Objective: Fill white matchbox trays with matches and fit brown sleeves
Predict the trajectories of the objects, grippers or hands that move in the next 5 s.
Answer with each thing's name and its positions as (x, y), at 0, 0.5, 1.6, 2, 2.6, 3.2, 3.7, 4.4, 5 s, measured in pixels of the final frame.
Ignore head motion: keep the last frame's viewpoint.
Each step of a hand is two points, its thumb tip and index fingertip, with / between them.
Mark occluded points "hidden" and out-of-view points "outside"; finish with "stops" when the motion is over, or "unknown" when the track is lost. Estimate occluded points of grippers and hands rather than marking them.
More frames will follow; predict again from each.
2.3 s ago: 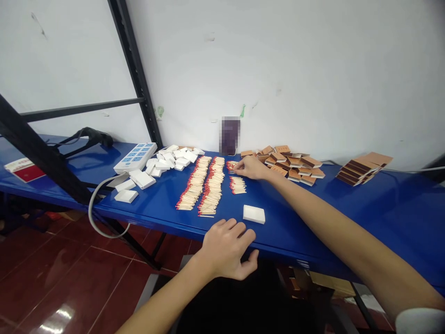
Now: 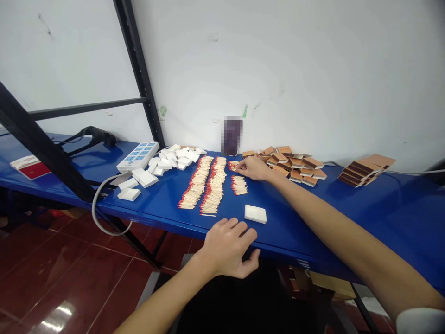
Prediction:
left hand: (254, 249)/(249, 242) (255, 249)/(249, 242) (254, 250)/(249, 243) (254, 250)/(248, 243) (253, 248)/(248, 241) (253, 249)/(249, 241) (254, 248)/(248, 241) (256, 250)/(261, 225) (258, 249)/(259, 221)
right hand: (237, 171)/(237, 174) (238, 174)/(239, 176) (236, 175)/(241, 178) (239, 171)/(240, 174) (236, 194)/(231, 173) (236, 194)/(229, 179) (237, 192)/(232, 185) (237, 192)/(231, 182) (236, 191)/(231, 188)

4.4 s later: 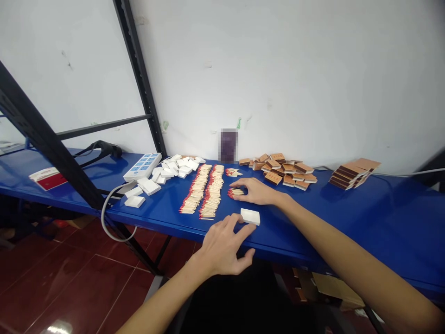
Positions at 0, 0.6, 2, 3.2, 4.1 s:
white matchbox tray: (250, 217) (246, 215) (242, 215) stops
bunch of red-tipped matches: (236, 193) (236, 193) (240, 209) (241, 214) (241, 214)
left hand: (251, 250)/(255, 226) (253, 249)/(253, 223) (238, 225)/(232, 232) (236, 224)/(233, 230) (236, 225)/(235, 229)
right hand: (233, 197)/(228, 188) (232, 196)/(228, 194) (238, 215)/(232, 214) (246, 212)/(247, 215) (238, 198)/(235, 193)

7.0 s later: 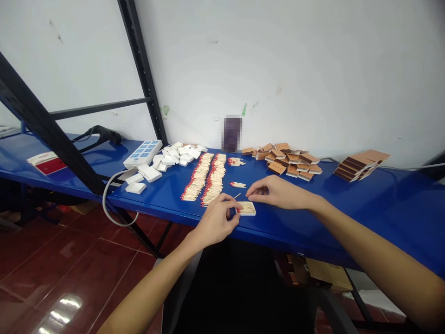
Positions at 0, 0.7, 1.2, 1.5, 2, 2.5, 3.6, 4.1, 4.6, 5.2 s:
few red-tipped matches: (238, 185) (238, 184) (242, 189) (242, 191) (246, 193) (247, 199) (249, 192) (250, 191) (249, 193) (251, 195)
left hand: (238, 215)/(245, 212) (239, 216)/(245, 207) (239, 216)/(245, 205) (239, 216)/(245, 204) (240, 215)/(243, 203) (239, 214)/(240, 195) (240, 215)/(245, 207) (241, 215)/(244, 208) (242, 216)/(245, 209) (241, 214)/(244, 203)
right hand: (248, 199)/(247, 202) (239, 186)/(239, 184) (241, 192)/(245, 192) (243, 193)/(245, 193) (247, 195)/(249, 195) (246, 204)/(246, 203) (243, 185)/(242, 189) (254, 188)/(254, 187) (251, 197)/(245, 187) (250, 198)/(255, 199)

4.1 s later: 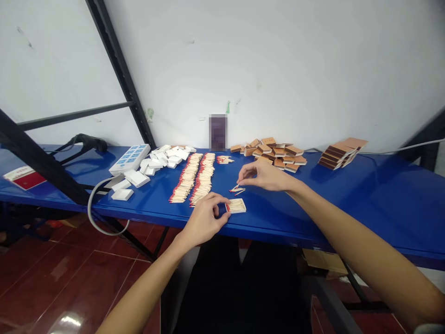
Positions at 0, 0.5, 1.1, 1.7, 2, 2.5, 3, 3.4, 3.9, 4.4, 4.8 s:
few red-tipped matches: (237, 188) (237, 190) (240, 192) (233, 199) (233, 198) (234, 196) (234, 199) hidden hidden hidden hidden
single red-tipped match: hidden hidden (251, 208) (251, 208) (251, 208) (251, 208) (251, 208) (251, 208) (251, 206) (242, 193) (237, 194)
left hand: (229, 213)/(232, 206) (230, 213)/(233, 207) (229, 212)/(232, 201) (226, 211)/(228, 190) (228, 210)/(230, 198) (229, 210)/(230, 202) (228, 210)/(230, 207) (228, 209)/(232, 206) (227, 209)/(229, 210) (228, 211)/(227, 198) (228, 211)/(229, 193)
right hand: (239, 185)/(240, 184) (239, 194)/(234, 184) (238, 195)/(243, 196) (234, 203)/(233, 203) (236, 201)/(233, 199) (236, 196)/(235, 195) (240, 201)/(241, 199) (238, 197)/(245, 196) (245, 203)/(246, 203) (245, 193)/(250, 194) (235, 196)/(236, 197)

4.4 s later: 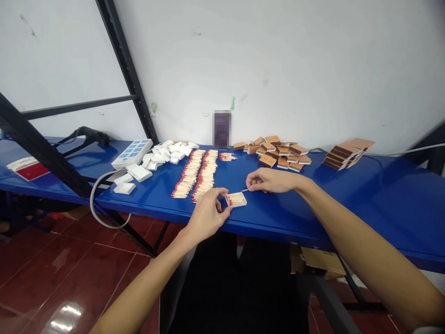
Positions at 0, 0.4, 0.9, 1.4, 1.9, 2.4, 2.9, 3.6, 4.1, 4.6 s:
brown matchbox sleeve: hidden hidden hidden hidden hidden hidden (255, 172) (248, 197) (240, 198) (331, 178)
single red-tipped match: (245, 190) (240, 191) (232, 192) (235, 192) hidden hidden hidden hidden hidden hidden
right hand: (247, 190)/(252, 192) (237, 193)/(238, 194) (231, 191)/(230, 192) (234, 193)/(234, 193) (241, 194)/(238, 193) (248, 172)/(244, 171) (250, 179)/(247, 175) (246, 206)/(232, 191) (239, 212)/(225, 200) (324, 183)/(320, 181)

